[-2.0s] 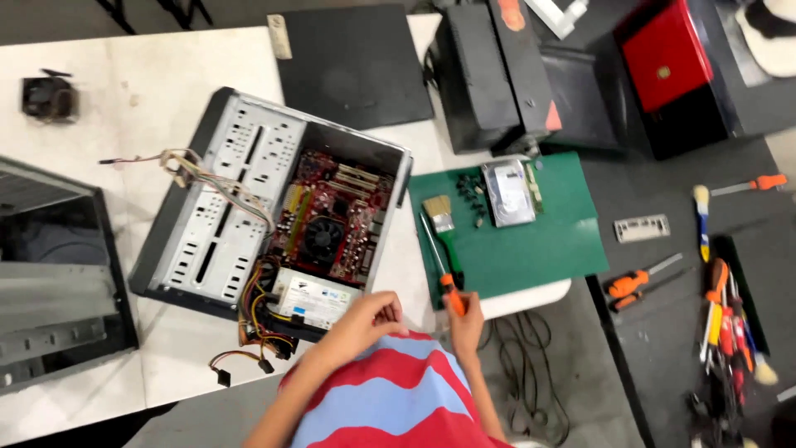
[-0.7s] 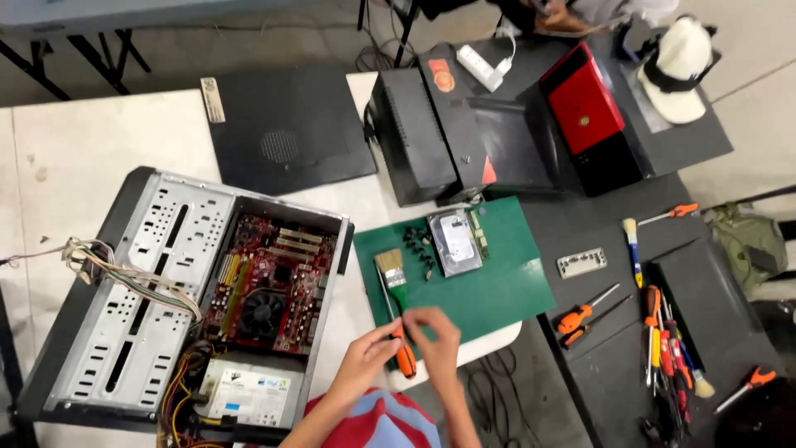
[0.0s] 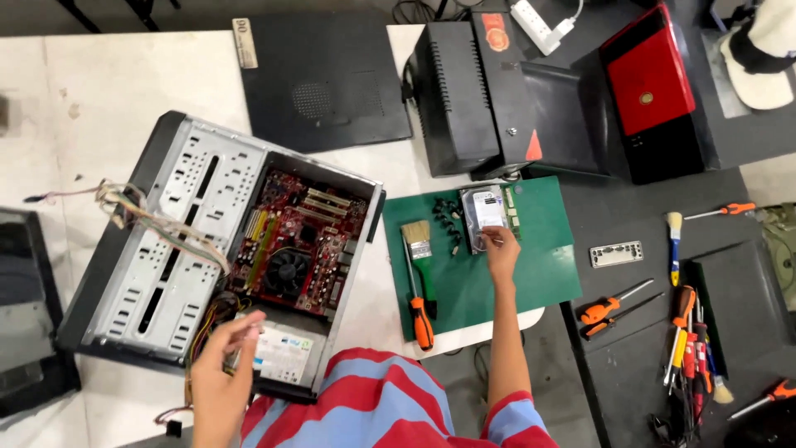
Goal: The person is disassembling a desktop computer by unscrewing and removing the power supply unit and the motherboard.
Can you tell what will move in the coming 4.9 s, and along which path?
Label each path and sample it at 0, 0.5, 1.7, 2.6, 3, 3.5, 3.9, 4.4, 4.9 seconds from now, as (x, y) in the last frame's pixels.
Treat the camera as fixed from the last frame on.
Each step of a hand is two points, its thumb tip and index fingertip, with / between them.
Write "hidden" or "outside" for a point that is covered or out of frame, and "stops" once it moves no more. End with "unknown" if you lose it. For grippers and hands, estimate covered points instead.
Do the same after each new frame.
silver power supply unit with cables: (281, 353) (274, 353) (258, 350) (266, 352) (251, 345) (256, 330) (265, 333) (259, 329) (236, 337)
left hand: (253, 333)/(261, 316) (258, 368)/(230, 338) (220, 290)/(219, 286) (234, 261)/(230, 259) (224, 294)/(202, 251) (253, 352)/(235, 309) (234, 336)/(272, 289) (219, 364)/(256, 290) (217, 377)/(233, 305)
right hand: (484, 235)/(483, 229) (291, 386)/(268, 367) (233, 387)/(244, 325) (221, 352)/(249, 304) (248, 341)/(270, 305) (260, 336)/(240, 309) (294, 373)/(267, 315) (284, 370)/(297, 300) (267, 379)/(238, 284)

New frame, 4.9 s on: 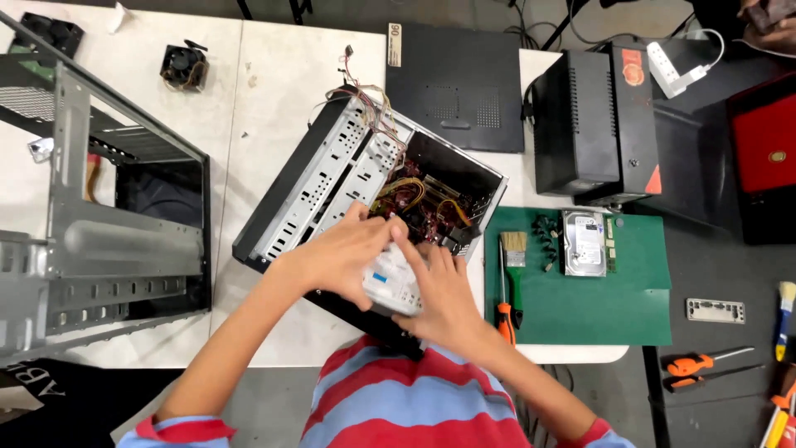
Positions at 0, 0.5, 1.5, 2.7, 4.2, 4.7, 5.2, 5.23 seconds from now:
open desktop computer case: (371, 214) (371, 214) (371, 214) (381, 233) (393, 277) (388, 268) (394, 271) (395, 271)
silver power supply unit with cables: (394, 276) (449, 305) (586, 124) (524, 186) stops
large orange-handled screwdriver: (505, 314) (505, 314) (505, 314) (505, 314) (505, 307) (579, 358) (497, 325) (496, 325)
left hand: (366, 308)/(394, 249) (327, 260)/(349, 261) (569, 6)/outside (402, 126)/(386, 97) (315, 305)/(293, 313) stops
right hand: (396, 324)/(400, 234) (473, 353)/(436, 269) (601, 166)/(609, 89) (491, 225)/(525, 180) (491, 322)/(503, 302) (571, 364)/(579, 353) (501, 334)/(505, 324) (499, 334)/(503, 325)

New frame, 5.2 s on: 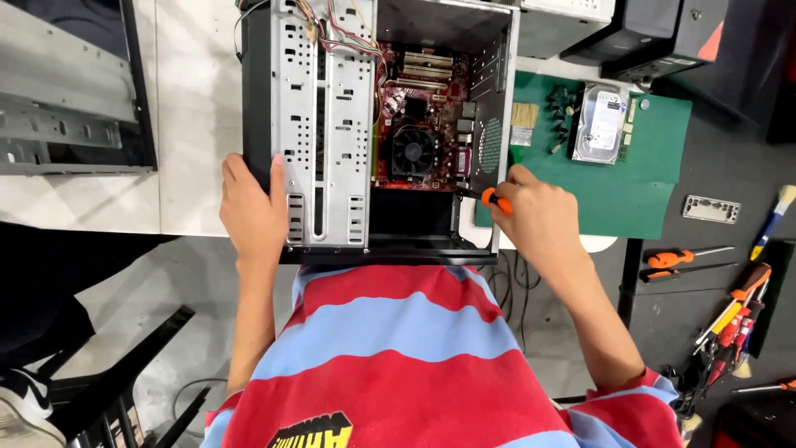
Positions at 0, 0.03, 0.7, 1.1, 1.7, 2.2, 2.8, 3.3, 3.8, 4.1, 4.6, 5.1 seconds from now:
open desktop computer case: (377, 128) (377, 128) (375, 125) (374, 125) (374, 128) (376, 128) (376, 129) (374, 145) stops
large orange-handled screwdriver: (495, 199) (494, 200) (488, 190) (489, 191) (488, 198) (489, 198) (485, 200) (486, 198) (496, 193) (480, 191) (492, 192) (488, 194)
left hand: (274, 159)/(246, 164) (274, 159)/(246, 163) (275, 158)/(251, 164) (274, 157)/(252, 164) (275, 157)/(252, 164) (275, 156)/(253, 164) (276, 157)/(255, 166) (361, 166)/(332, 136) (474, 192)/(491, 190) (472, 194)/(489, 189) (468, 191)/(473, 197) (469, 196)/(465, 196)
right hand: (497, 210)/(503, 200) (495, 211)/(501, 201) (487, 197)/(495, 191) (489, 198)/(497, 191) (486, 206)/(496, 198) (489, 205)/(497, 198) (487, 212)/(504, 218) (516, 200)/(512, 211) (503, 167)/(507, 172) (517, 155)/(504, 206) (508, 173)/(537, 191) (508, 197)/(524, 200)

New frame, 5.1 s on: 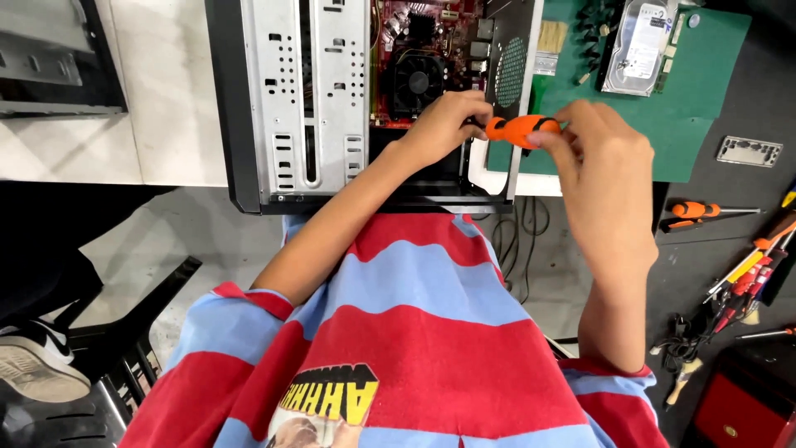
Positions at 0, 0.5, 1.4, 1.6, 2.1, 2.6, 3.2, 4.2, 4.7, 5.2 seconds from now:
large orange-handled screwdriver: (510, 129) (514, 127) (507, 125) (508, 125) (548, 127) (603, 160) (629, 214) (670, 246) (587, 289) (621, 263)
left hand: (484, 135)/(480, 134) (482, 134)/(483, 132) (485, 129)/(483, 130) (485, 131)/(484, 130) (420, 119)/(448, 103) (433, 136)/(446, 126) (432, 131)/(445, 124) (619, 73)/(621, 81) (567, 79)/(581, 89) (642, 53)/(642, 45)
right hand: (537, 130)/(557, 134) (581, 159)/(537, 139) (584, 171)/(507, 125) (516, 126)/(541, 109) (594, 131)/(581, 114) (658, 173)/(655, 156) (689, 233)/(684, 221) (688, 299)/(666, 296) (591, 322)/(582, 324) (630, 308)/(626, 309)

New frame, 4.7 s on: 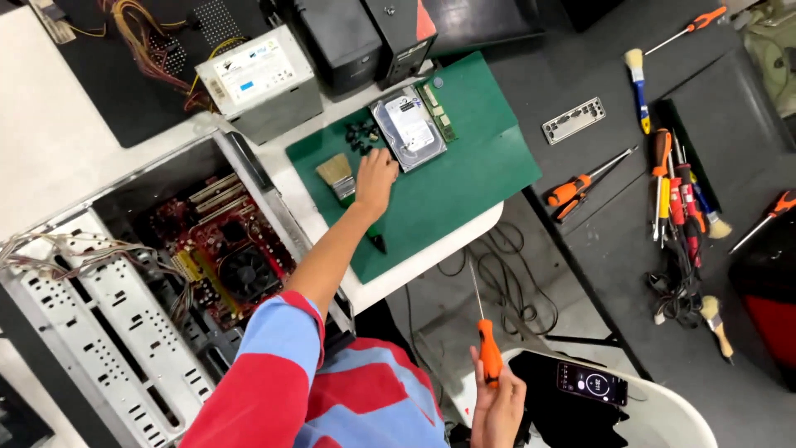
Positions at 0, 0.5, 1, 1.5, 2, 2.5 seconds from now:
open desktop computer case: (168, 292) (168, 292) (168, 292) (168, 301) (190, 296) (190, 296)
large orange-handled screwdriver: (488, 341) (476, 316) (416, 391) (236, 346) (255, 342) (265, 346)
left hand: (377, 178)/(388, 180) (392, 146)/(385, 144) (117, 313)/(120, 303) (138, 383)/(122, 381) (243, 301)/(248, 299) (293, 288)/(289, 292)
right hand: (507, 371)/(501, 379) (503, 355)/(504, 355) outside/(501, 399) (240, 336)/(253, 318) (259, 332)/(268, 312) (265, 331)/(268, 323)

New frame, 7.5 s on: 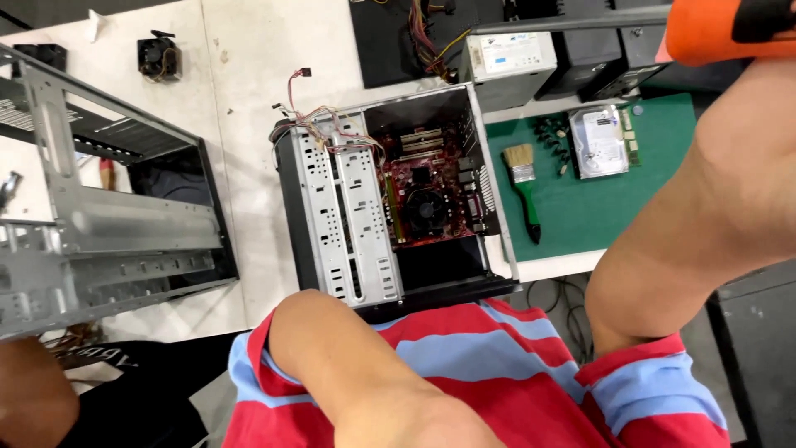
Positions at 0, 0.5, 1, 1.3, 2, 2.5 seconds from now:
large orange-handled screwdriver: (709, 27) (700, 59) (479, 223) (461, 236) stops
right hand: outside/(790, 33) (769, 81)/(771, 42) (473, 223)/(485, 210) (458, 234)/(472, 225) stops

